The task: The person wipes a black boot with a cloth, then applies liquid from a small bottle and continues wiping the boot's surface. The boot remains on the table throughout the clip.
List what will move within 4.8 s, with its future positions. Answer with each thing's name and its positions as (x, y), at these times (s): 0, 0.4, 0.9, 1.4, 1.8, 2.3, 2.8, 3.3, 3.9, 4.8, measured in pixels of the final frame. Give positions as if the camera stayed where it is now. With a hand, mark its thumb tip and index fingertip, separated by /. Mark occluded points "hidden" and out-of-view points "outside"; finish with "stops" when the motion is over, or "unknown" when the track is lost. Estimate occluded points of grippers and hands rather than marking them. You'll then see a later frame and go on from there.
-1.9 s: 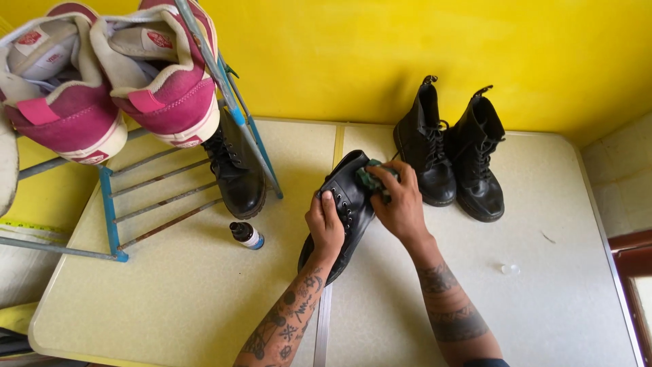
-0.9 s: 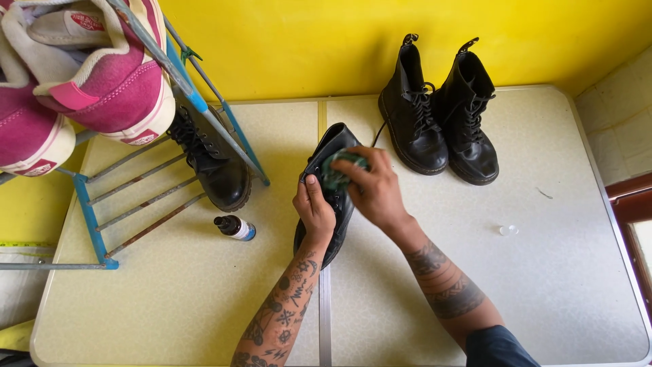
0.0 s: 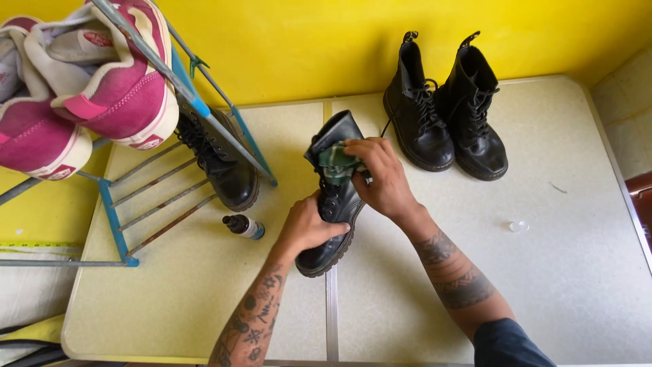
black leather boot: (332, 196) (327, 193) (319, 183) (322, 177) (323, 189) (321, 187) (322, 187) (324, 190) (328, 179) (332, 193)
green patterned cloth: (339, 161) (357, 138) (345, 157) (325, 189) (344, 168) (335, 177) (331, 186) (345, 171) (332, 192) (328, 184)
left hand: (347, 228)/(332, 202) (334, 230)/(322, 209) (320, 215)/(294, 184) (340, 218)/(299, 190) (331, 223)/(305, 192) (331, 224)/(305, 194) (331, 227)/(307, 196) (331, 227)/(307, 196) (333, 220)/(305, 183) (329, 221)/(314, 181)
right hand: (357, 171)/(342, 151) (374, 152)/(362, 135) (360, 164)/(345, 156) (336, 189)/(319, 191) (349, 173)/(331, 174) (342, 180)/(321, 181) (331, 195)/(316, 198) (355, 177)/(336, 168) (342, 200)/(320, 189) (348, 191)/(327, 173)

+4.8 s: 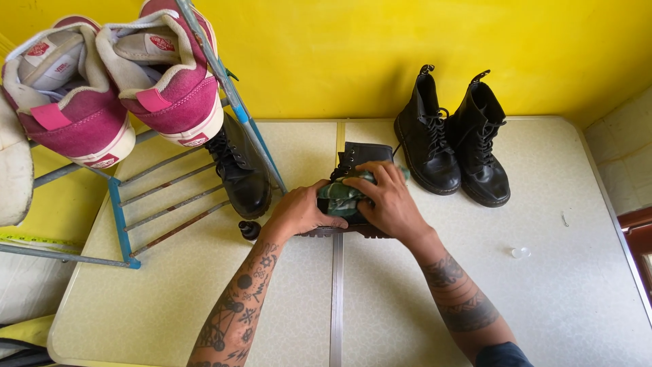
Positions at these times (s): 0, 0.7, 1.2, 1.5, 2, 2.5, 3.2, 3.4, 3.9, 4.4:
black leather boot: (351, 201) (353, 205) (353, 216) (357, 219) (350, 201) (353, 215) (347, 191) (349, 193) (346, 185) (341, 191)
green patterned cloth: (346, 193) (374, 177) (375, 196) (380, 186) (372, 212) (380, 186) (381, 193) (388, 181) (389, 189) (373, 185)
left hand: (349, 227)/(333, 189) (346, 229)/(332, 188) (346, 236)/(341, 196) (349, 241)/(342, 200) (353, 227)/(342, 188) (347, 237)/(339, 195) (346, 203)/(334, 197) (345, 208)/(334, 202) (345, 212)/(329, 205) (351, 216)/(334, 207)
right hand: (364, 201)/(347, 181) (391, 184)/(371, 173) (392, 194)/(369, 196) (398, 184)/(375, 182) (385, 207)/(364, 217) (395, 181)/(373, 188) (395, 186)/(374, 191) (406, 175)/(386, 176) (404, 182)/(386, 184) (393, 189)/(378, 174)

